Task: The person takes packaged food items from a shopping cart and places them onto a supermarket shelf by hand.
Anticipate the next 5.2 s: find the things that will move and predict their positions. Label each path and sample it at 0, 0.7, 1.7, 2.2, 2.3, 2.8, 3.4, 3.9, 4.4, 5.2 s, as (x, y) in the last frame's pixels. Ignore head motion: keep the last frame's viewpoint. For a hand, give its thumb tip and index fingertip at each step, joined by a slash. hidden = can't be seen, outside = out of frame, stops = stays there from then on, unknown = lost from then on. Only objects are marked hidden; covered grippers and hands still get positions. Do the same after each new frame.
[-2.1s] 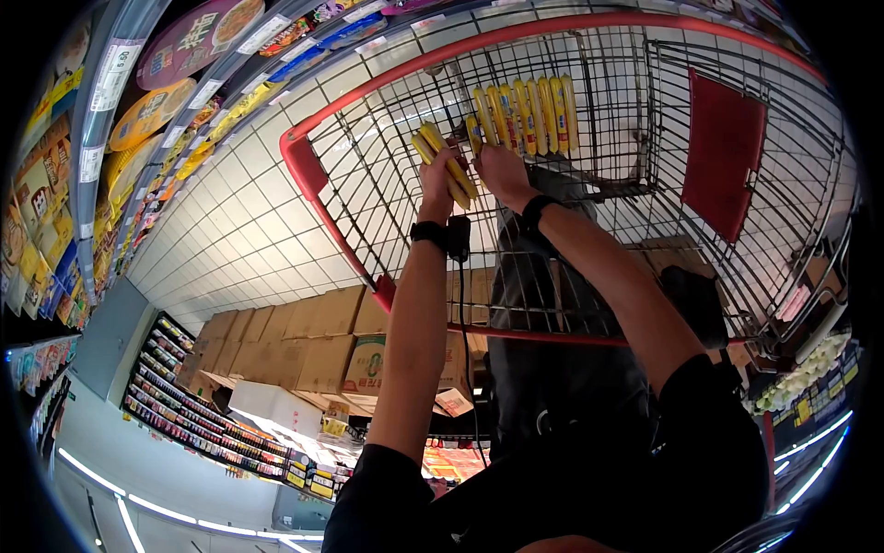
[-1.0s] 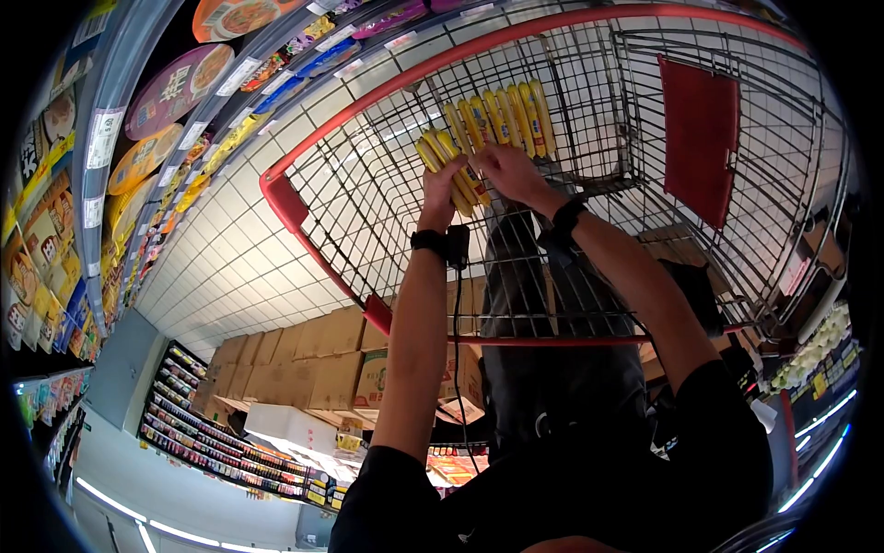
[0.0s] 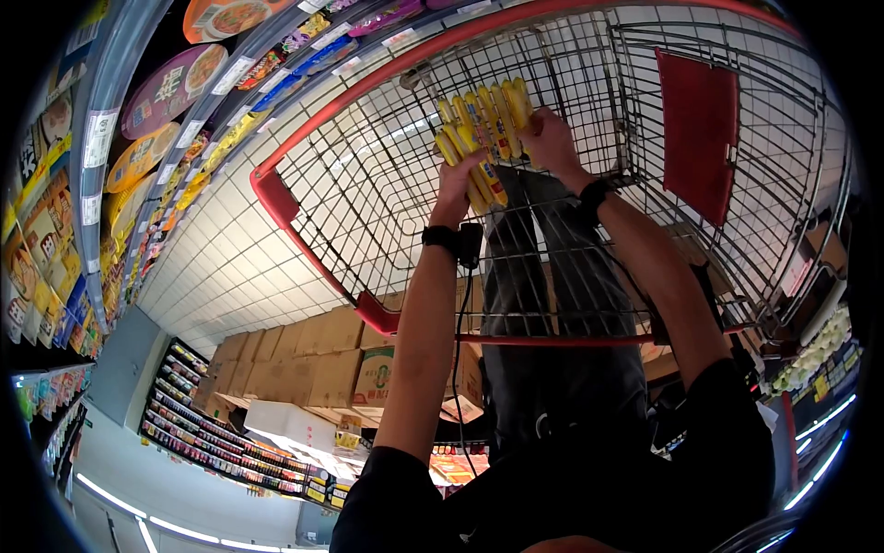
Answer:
bunch of yellow sausage sticks: (471, 166) (476, 164) (478, 171) (488, 169) (490, 172) (554, 259) (603, 486) (570, 544) (662, 537) (773, 465)
left hand: (484, 150)/(481, 144) (477, 146)/(486, 137) (488, 156)/(487, 153) (496, 159)/(497, 150) (497, 159)/(499, 148) (570, 242)/(567, 197) (623, 453)/(638, 401) (592, 530)/(618, 500) (676, 530)/(695, 508) (777, 468)/(784, 450)
right hand: (518, 127)/(531, 120) (487, 164)/(494, 152) (525, 119)/(536, 115) (504, 166)/(513, 154) (507, 168)/(519, 156) (600, 295)/(619, 265) (614, 528)/(666, 523) outside (662, 549)/(704, 543) (767, 473)/(794, 453)

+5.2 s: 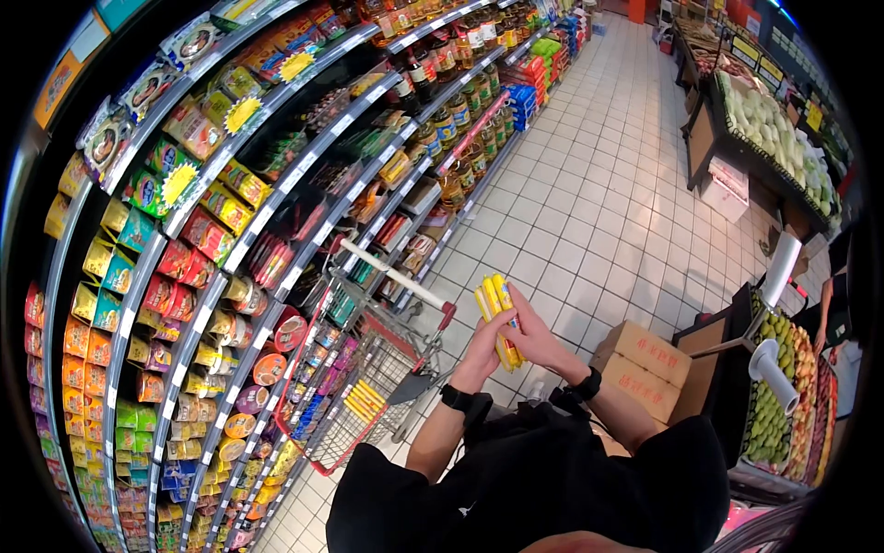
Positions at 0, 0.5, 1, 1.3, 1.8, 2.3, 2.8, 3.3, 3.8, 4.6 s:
bunch of yellow sausage sticks: (500, 318) (531, 275) (502, 189) (471, 160) (416, 105) (373, 61) (362, 67) (365, 74) (367, 79) (363, 85)
left hand: (509, 307)/(512, 299) (542, 258)/(542, 259) (504, 168)/(507, 173) (466, 141)/(473, 148) (406, 88)/(415, 95) (362, 51)/(367, 54) (345, 54)/(351, 55) (349, 65)/(356, 65) (351, 67)/(356, 68) (356, 77)/(344, 78)
right hand: (502, 325)/(511, 282) (534, 277)/(534, 241) (502, 184)/(503, 165) (472, 153)/(470, 142) (420, 99)/(410, 94) (371, 47)/(365, 54) (349, 50)/(345, 61) (352, 58)/(350, 67) (355, 61)/(353, 68) (365, 70)/(361, 70)

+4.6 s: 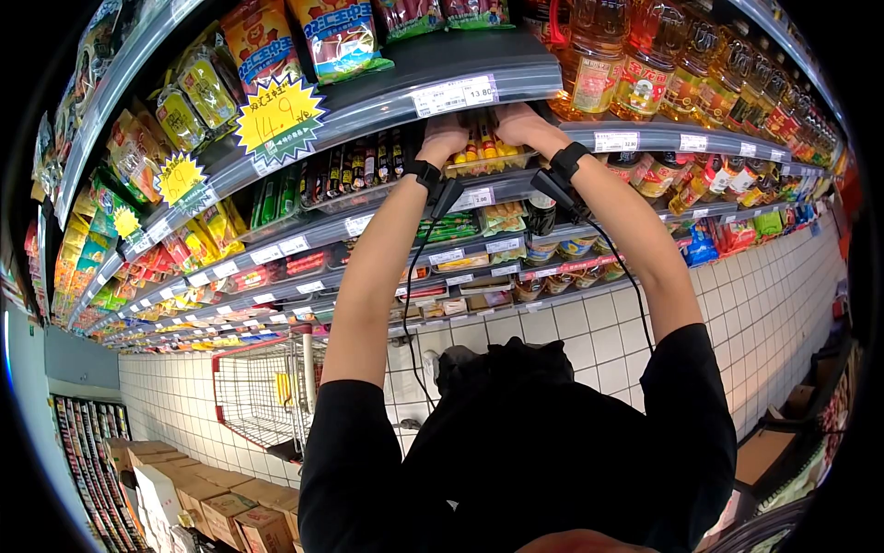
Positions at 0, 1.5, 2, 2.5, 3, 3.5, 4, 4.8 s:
bunch of yellow sausage sticks: (482, 142) (500, 146) (499, 145) (495, 142) (493, 140) (478, 144) stops
left hand: (478, 122)/(463, 106) (503, 142)/(503, 133) (491, 137)/(491, 133) (489, 134)/(485, 124) (488, 133)/(484, 125) (470, 152)/(473, 142) (403, 290)/(410, 280) (327, 506)/(328, 494)
right hand: (501, 123)/(500, 113) (504, 116)/(503, 108) (499, 123)/(497, 114) (506, 114)/(506, 109) (508, 124)/(507, 118) (518, 153)/(512, 147) (504, 263)/(490, 257) (370, 436)/(356, 428)

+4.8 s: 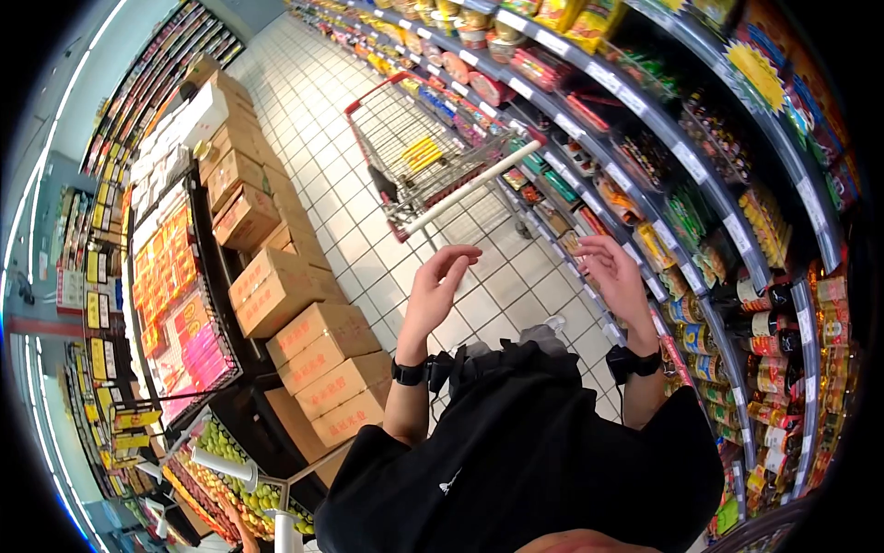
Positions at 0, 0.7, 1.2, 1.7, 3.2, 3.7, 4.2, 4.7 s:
left hand: (466, 255)/(476, 249) (291, 333)/(301, 326) (242, 255)/(250, 249) (249, 179)/(256, 176) (392, 90)/(394, 95) (413, 133)/(408, 139) (417, 148)/(417, 145) (417, 149)/(416, 146)
right hand: (590, 257)/(583, 240) (382, 273)/(378, 257) (356, 181)/(355, 173) (345, 152)/(349, 147) (413, 121)/(411, 125) (421, 156)/(419, 162) (425, 163)/(432, 166) (426, 163)/(431, 168)

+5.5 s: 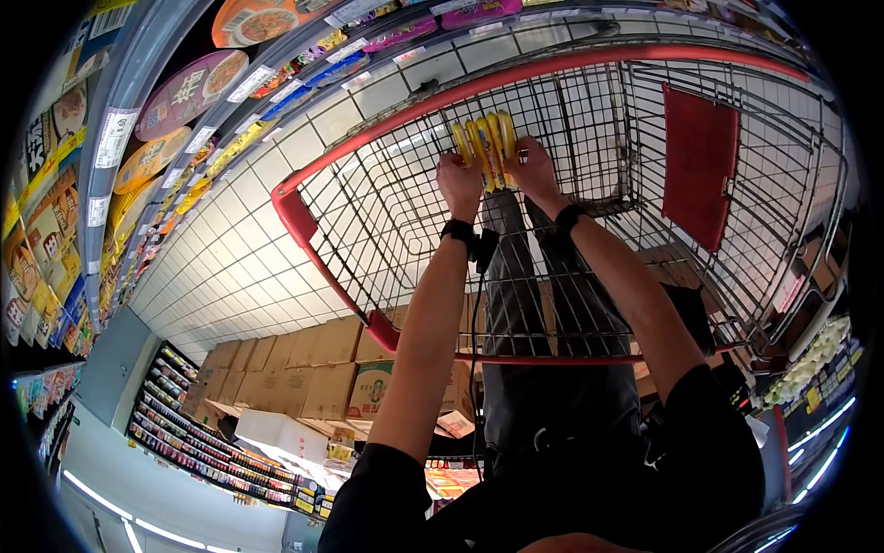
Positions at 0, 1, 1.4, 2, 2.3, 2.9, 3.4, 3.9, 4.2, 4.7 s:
bunch of yellow sausage sticks: (486, 151) (492, 149) (495, 149) (492, 151) (490, 151) (502, 145) (575, 202) (710, 366) (719, 445) (684, 500)
left hand: (476, 152)/(463, 158) (493, 153)/(470, 152) (496, 153)/(475, 152) (498, 152)/(482, 153) (502, 148)/(489, 155) (520, 143)/(497, 145) (611, 208)/(579, 192) (734, 382)/(716, 344) (729, 452)/(727, 416) (683, 507)/(683, 465)
right hand: (506, 154)/(517, 143) (499, 155)/(514, 142) (497, 157)/(512, 139) (496, 166)/(506, 146) (495, 166)/(509, 146) (513, 167)/(521, 143) (588, 230)/(600, 189) (694, 385)/(725, 336) (696, 461)/(731, 418) (669, 514)/(696, 495)

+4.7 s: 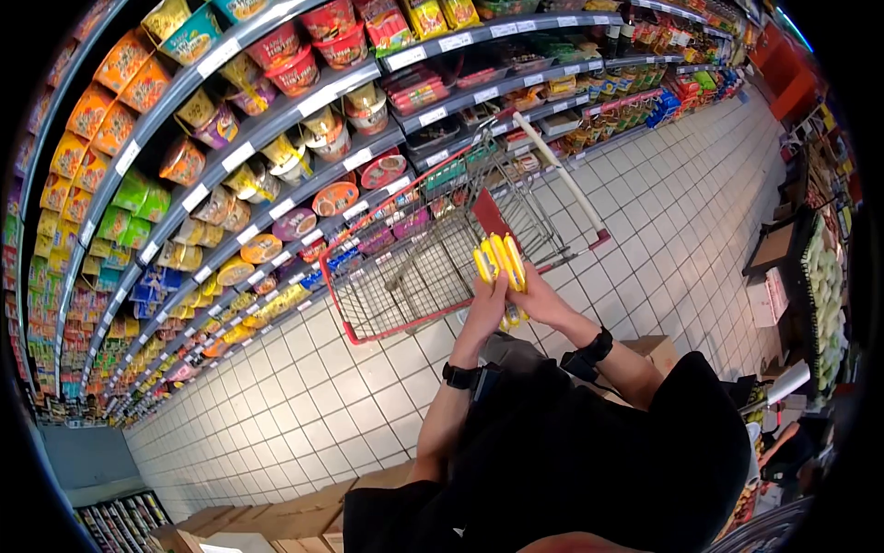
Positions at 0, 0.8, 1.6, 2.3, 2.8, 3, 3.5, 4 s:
bunch of yellow sausage sticks: (501, 271) (627, 278) (709, 230) (684, 114) (642, 25) (626, 5) outside outside
left hand: (499, 269)/(495, 271) (628, 269)/(607, 270) (712, 222)/(693, 226) (685, 109)/(671, 114) (643, 20)/(629, 24) (621, 1)/(613, 6) outside outside
right hand: (505, 287)/(510, 265) (631, 283)/(632, 269) (713, 232)/(708, 226) (689, 114)/(683, 112) (647, 25)/(639, 20) (635, 2)/outside outside outside

